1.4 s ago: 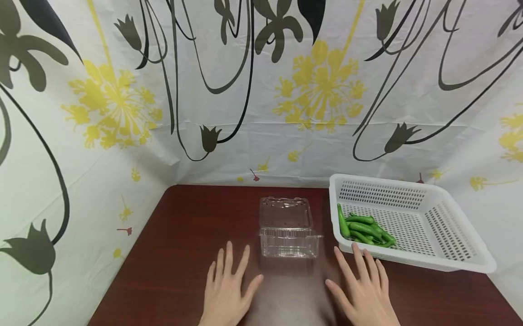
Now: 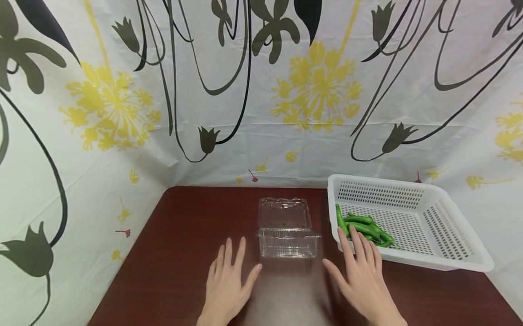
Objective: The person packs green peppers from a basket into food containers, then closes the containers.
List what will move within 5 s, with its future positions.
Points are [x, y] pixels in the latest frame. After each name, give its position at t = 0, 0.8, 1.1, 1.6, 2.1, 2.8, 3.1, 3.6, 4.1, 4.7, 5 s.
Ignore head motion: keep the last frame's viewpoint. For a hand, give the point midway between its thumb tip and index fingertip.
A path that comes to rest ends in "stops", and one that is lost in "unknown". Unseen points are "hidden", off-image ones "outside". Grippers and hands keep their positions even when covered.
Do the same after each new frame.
right hand: [336, 246] [328, 237] [328, 236] [323, 234] [318, 236] [312, 239] [312, 243] [312, 248] [313, 251] [313, 258] [314, 259]

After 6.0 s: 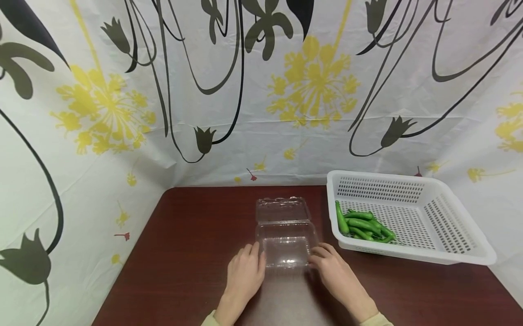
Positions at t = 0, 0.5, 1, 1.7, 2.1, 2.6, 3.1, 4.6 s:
right hand: [314, 264] [315, 267] [316, 267] [314, 267] [314, 265] [317, 260] [323, 251] [329, 237]

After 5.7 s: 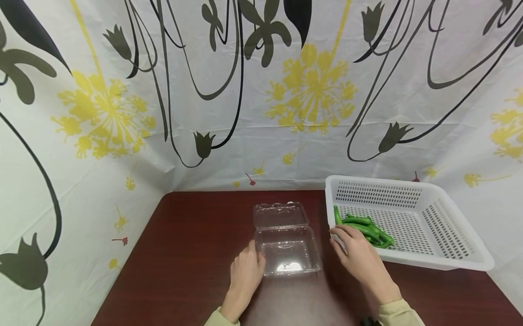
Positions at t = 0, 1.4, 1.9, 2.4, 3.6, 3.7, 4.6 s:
right hand: [336, 235] [345, 228] [346, 226] [348, 227] [355, 226] [356, 226] [364, 229]

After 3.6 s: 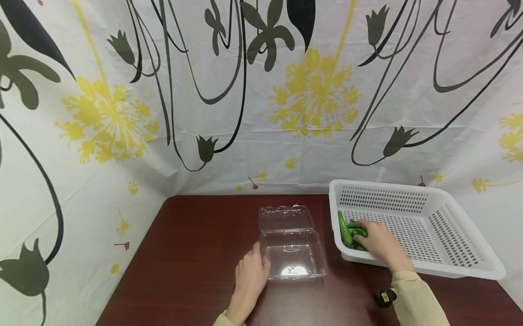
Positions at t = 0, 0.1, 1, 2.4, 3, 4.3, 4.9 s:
green pepper: [360, 233] [360, 232] [360, 231] [363, 221] [363, 220] [351, 222] [347, 222]
right hand: [360, 232] [361, 231] [369, 234] [364, 219] [363, 217] [351, 219] [347, 219]

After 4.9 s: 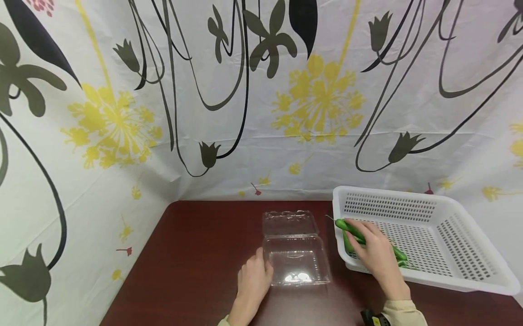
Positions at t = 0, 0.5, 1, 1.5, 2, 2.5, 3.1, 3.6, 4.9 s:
green pepper: [351, 230] [342, 230] [335, 234] [330, 235] [326, 236] [317, 239] [310, 243] [304, 247] [297, 256]
right hand: [351, 227] [343, 228] [336, 231] [331, 233] [325, 232] [319, 238] [312, 243] [308, 247] [301, 258]

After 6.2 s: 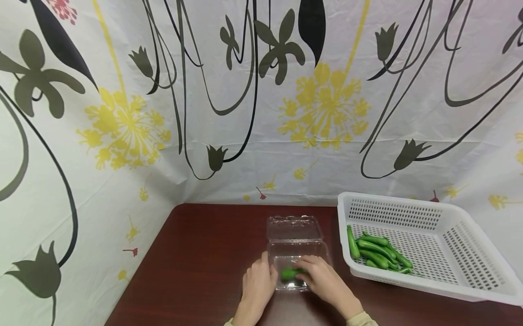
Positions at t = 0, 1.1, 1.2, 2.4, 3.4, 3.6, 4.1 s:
right hand: [298, 273] [299, 275] [299, 275] [302, 279] [307, 258] [308, 254] [313, 248]

